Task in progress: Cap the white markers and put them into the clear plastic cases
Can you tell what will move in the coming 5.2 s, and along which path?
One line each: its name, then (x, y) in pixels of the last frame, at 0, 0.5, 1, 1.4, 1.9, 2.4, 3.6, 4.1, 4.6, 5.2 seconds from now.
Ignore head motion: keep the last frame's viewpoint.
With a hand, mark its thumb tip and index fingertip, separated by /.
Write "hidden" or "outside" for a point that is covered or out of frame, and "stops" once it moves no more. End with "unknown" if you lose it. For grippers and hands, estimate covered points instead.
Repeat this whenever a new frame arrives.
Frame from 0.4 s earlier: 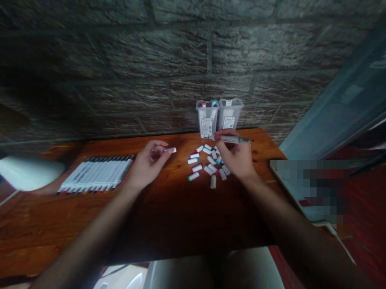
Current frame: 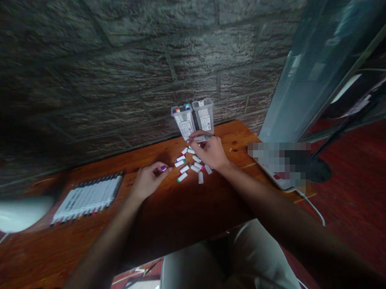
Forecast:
white dual-tip marker: (201, 139) (202, 139) (212, 130) (226, 126) (216, 128) (201, 152) (194, 159) (210, 136) (199, 149) (196, 156)
white cap with yellow end: (201, 177) (201, 177) (200, 180) (199, 181) (165, 157) (172, 165) (172, 166) (175, 168) (173, 165) (173, 165)
left hand: (172, 170)/(169, 171) (181, 174)/(181, 168) (195, 185)/(207, 182) (194, 185)/(203, 177) (168, 164)/(160, 152) (174, 169)/(175, 161) (174, 170)/(175, 162) (178, 173)/(180, 167) (174, 171)/(178, 162) (176, 171)/(178, 163)
right hand: (192, 141)/(189, 142) (192, 140)/(189, 141) (200, 129)/(198, 133) (215, 121)/(216, 129) (204, 126)/(202, 127) (180, 149)/(179, 153) (176, 163)/(173, 164) (197, 134)/(195, 134) (182, 151)/(179, 145) (180, 165)/(176, 163)

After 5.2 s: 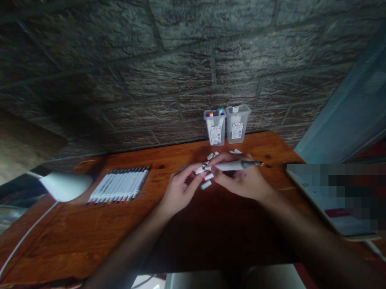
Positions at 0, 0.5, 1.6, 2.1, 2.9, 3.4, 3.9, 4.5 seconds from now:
white dual-tip marker: (233, 166) (248, 146) (228, 163) (223, 168) (239, 149) (237, 151) stops
white cap with yellow end: (201, 169) (202, 172) (199, 170) (200, 173) (202, 170) (198, 172) (199, 179) hidden
left hand: (204, 176)/(206, 168) (204, 177)/(205, 169) (203, 176)/(203, 168) (203, 176)/(205, 170) (205, 178)/(204, 164) (201, 176)/(201, 172) (206, 186)/(206, 184) (207, 186)/(206, 184)
right hand: (213, 172)/(209, 170) (229, 150)/(227, 150) (212, 167)/(210, 166) (208, 173)/(204, 172) (223, 153)/(220, 153) stops

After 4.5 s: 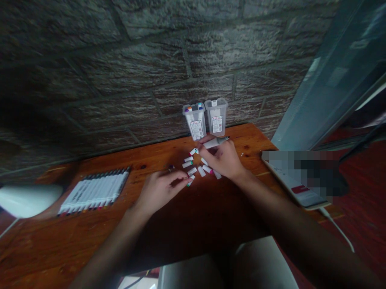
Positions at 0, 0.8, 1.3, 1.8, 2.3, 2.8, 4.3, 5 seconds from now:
white dual-tip marker: (212, 144) (214, 145) (217, 142) (218, 141) (216, 143) (216, 141) (196, 153) (196, 156)
white cap with green end: (190, 181) (187, 165) (178, 158) (172, 155) (167, 158) (164, 158) (184, 164) (185, 166)
left hand: (189, 182)/(189, 180) (185, 173)/(187, 162) (177, 162)/(176, 157) (169, 157)/(168, 154) (168, 156)/(165, 156) (169, 157)/(166, 158) (185, 168)/(188, 168) (184, 167)/(187, 167)
right hand: (201, 149)/(198, 151) (200, 150)/(198, 151) (197, 145)/(197, 146) (197, 145)/(197, 147) (196, 145)/(198, 148) (196, 143)/(196, 144) (187, 153)/(182, 153) (185, 157)/(179, 156)

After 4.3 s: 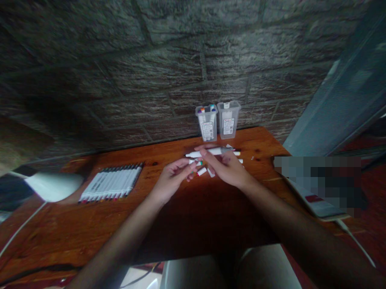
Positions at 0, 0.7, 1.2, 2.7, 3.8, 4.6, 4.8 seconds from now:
white dual-tip marker: (209, 153) (208, 156) (207, 155) (202, 158) stops
white cap with green end: (196, 163) (196, 164) (193, 162) (192, 168) stops
right hand: (201, 152)/(195, 152) (199, 156)/(192, 154) (198, 156)/(192, 154) (195, 163)/(186, 151) (196, 163)/(187, 152) (196, 159)/(189, 151) (197, 160)/(189, 150)

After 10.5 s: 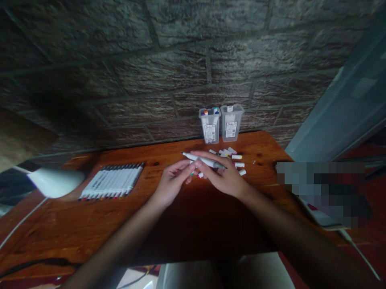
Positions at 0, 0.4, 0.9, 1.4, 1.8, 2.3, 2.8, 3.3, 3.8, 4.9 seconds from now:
white dual-tip marker: (204, 161) (204, 161) (205, 159) (206, 161) (205, 161) (213, 156) (217, 143) (217, 153) (210, 159) (207, 171)
white cap with green end: (192, 173) (192, 172) (191, 170) (192, 170) (194, 165) (186, 159) (187, 158) (191, 168) (195, 172) (205, 184)
left hand: (195, 167)/(200, 168) (194, 166)/(198, 167) (192, 165)/(195, 169) (193, 165)/(195, 170) (199, 171)/(201, 170) (188, 161)/(191, 161) (190, 161)/(194, 163) (200, 171)/(199, 166) (202, 178)/(204, 170) (209, 190)/(211, 189)
right hand: (198, 167)/(190, 154) (198, 166)/(191, 153) (199, 164)/(191, 153) (199, 161)/(192, 153) (198, 165)/(190, 155) (206, 152)/(199, 148) (220, 137)/(226, 159) (217, 141)/(206, 151) (206, 152)/(200, 161) (196, 173)/(204, 182)

